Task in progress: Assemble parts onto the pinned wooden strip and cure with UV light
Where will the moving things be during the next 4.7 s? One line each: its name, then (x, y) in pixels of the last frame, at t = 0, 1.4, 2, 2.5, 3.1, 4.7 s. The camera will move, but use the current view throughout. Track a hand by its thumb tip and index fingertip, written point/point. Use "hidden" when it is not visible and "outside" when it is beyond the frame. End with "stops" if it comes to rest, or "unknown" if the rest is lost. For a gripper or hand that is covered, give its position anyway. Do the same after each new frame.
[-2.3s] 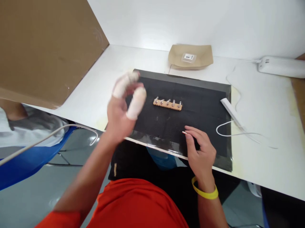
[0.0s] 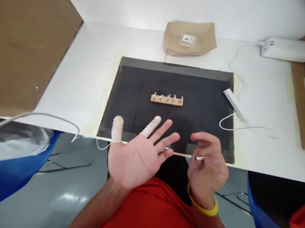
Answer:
small silver metal rod: (200, 158) (202, 129) (205, 124) (203, 113) (205, 109) (164, 138)
clear nail tip on metal peg: (154, 96) (154, 96) (154, 96) (153, 98) (155, 99) (163, 129)
left hand: (122, 115)/(159, 117) (160, 196)/(156, 131) (156, 111)/(156, 91) (156, 101)/(155, 99) (157, 100)/(155, 98) (162, 128)/(163, 129)
right hand: (212, 151)/(194, 163) (226, 115)/(191, 136) (205, 121)/(203, 127) (200, 114)/(197, 113) (201, 110)/(201, 110) (167, 136)/(162, 130)

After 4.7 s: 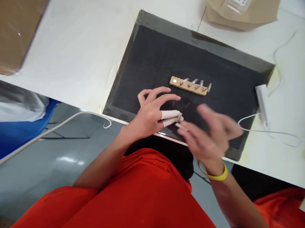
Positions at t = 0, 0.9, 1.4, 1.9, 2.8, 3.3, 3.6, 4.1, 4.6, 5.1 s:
small silver metal rod: (182, 127) (201, 118) (202, 117) (203, 127) (184, 131) (192, 126) (215, 120) (200, 123) (195, 120) (192, 119)
clear nail tip on metal peg: (180, 118) (180, 118) (180, 118) (177, 121) (178, 118) (175, 112) (173, 78) (175, 78) (174, 75) (174, 75)
left hand: (179, 116)/(178, 117) (178, 117)/(179, 118) (177, 117)/(179, 118) (178, 121)/(178, 123) (178, 118)/(178, 120) (174, 111)/(175, 111) (171, 82)/(172, 81) (173, 81)/(174, 80) (169, 88)/(170, 79) (167, 84)/(169, 78)
right hand: (184, 126)/(184, 119) (187, 126)/(184, 119) (182, 126)/(184, 119) (191, 130)/(188, 120) (181, 131)/(181, 126) (193, 124)/(192, 118) (210, 118)/(214, 113) (200, 123)/(197, 120) (196, 120)/(194, 118) (194, 119)/(191, 118)

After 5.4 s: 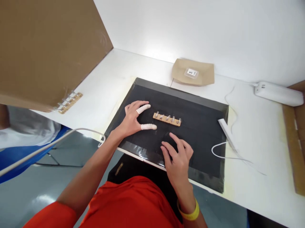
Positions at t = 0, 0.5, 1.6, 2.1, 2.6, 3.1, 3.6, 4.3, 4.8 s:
white UV light pen: (227, 134) (227, 134) (232, 146) (222, 138) (213, 134) (211, 138) (212, 140) (207, 137) (208, 136)
left hand: (155, 124)/(151, 107) (145, 116)/(141, 97) (148, 115)/(141, 97) (148, 114)/(140, 97) (147, 116)/(141, 97) (143, 121)/(143, 103) (166, 142)/(163, 122) (198, 144)/(203, 122) (201, 142)/(202, 121)
right hand: (165, 145)/(162, 143) (199, 138)/(206, 130) (228, 149)/(233, 146) (230, 149)/(221, 150) (226, 144)/(217, 151) (221, 149)/(217, 157) (223, 155)/(222, 162) (218, 150)/(211, 157) (218, 149)/(210, 156)

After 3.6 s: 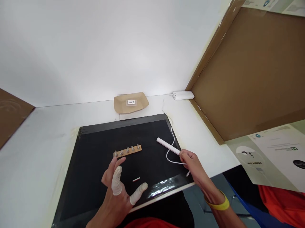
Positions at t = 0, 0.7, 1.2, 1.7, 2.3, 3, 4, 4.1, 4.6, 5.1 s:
white UV light pen: (170, 148) (167, 146) (166, 146) (170, 142) (199, 152) hidden (178, 154) (168, 152) (155, 152) (159, 155)
white power cable: (167, 156) (167, 156) (167, 156) (167, 156) (174, 160) (176, 141) stops
left hand: (138, 177)/(118, 167) (162, 158)/(156, 140) (164, 154)/(157, 137) (163, 136)/(153, 131) (172, 140)/(166, 133) (175, 148)/(173, 134) (154, 142)/(155, 137) (144, 140)/(150, 137) (131, 150)/(147, 144) (128, 150)/(137, 139)
right hand: (181, 154)/(184, 160) (177, 152)/(177, 161) (176, 152)/(176, 161) (180, 154)/(177, 162) (176, 154)/(173, 161) (220, 158)/(230, 155) (176, 154)/(181, 142) (165, 155)/(167, 142) (155, 154)/(151, 153) (158, 156)/(154, 155)

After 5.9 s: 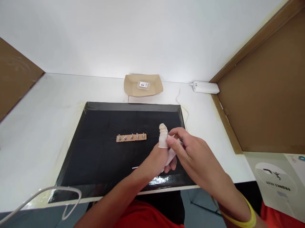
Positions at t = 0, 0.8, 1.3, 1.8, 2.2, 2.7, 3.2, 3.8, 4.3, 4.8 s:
white UV light pen: (172, 153) (174, 155) (175, 157) (177, 162) (175, 161) (174, 164) (171, 162) (167, 160) (160, 164) (172, 159)
white power cable: (186, 119) (186, 119) (186, 146) (191, 143) (191, 145) (187, 145) (184, 150) (168, 146) (168, 146) (160, 146)
left hand: (163, 123)/(186, 150) (174, 137)/(174, 141) (185, 148)/(192, 166) (178, 171)/(179, 163) (173, 168)/(178, 159) (168, 166)/(170, 157) unknown
right hand: (169, 135)/(166, 138) (195, 146)/(190, 145) (190, 157)/(189, 158) (196, 162)/(194, 163) (194, 166)/(192, 165) (191, 165)/(194, 173) (191, 164)/(197, 177) (186, 168)/(187, 154) (159, 175)/(166, 162) (168, 160)/(169, 154)

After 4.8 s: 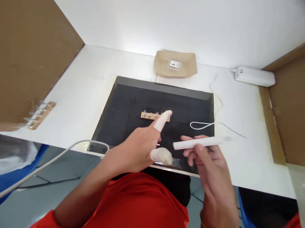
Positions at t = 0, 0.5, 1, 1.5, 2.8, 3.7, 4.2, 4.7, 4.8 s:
white UV light pen: (198, 142) (197, 133) (203, 122) (199, 110) (192, 112) (193, 120) (185, 124) (168, 135) (166, 136)
white power cable: (191, 125) (187, 123) (212, 105) (216, 111) (209, 108) (201, 108) (184, 108) (177, 118) (173, 118)
left hand: (163, 151)/(169, 120) (133, 115)/(126, 108) (98, 118)/(95, 109) (144, 123)/(143, 110) (142, 116)/(144, 116) (142, 117)/(142, 116) (142, 117)/(142, 115) (140, 115)/(140, 115) (141, 115)/(140, 114)
right hand: (194, 142)/(194, 138) (185, 133)/(196, 124) (187, 125)/(200, 113) (185, 116)/(196, 105) (178, 114)/(181, 109) (177, 123)/(182, 119) (169, 126)/(172, 121) (154, 132)/(156, 127) (151, 131)/(152, 127)

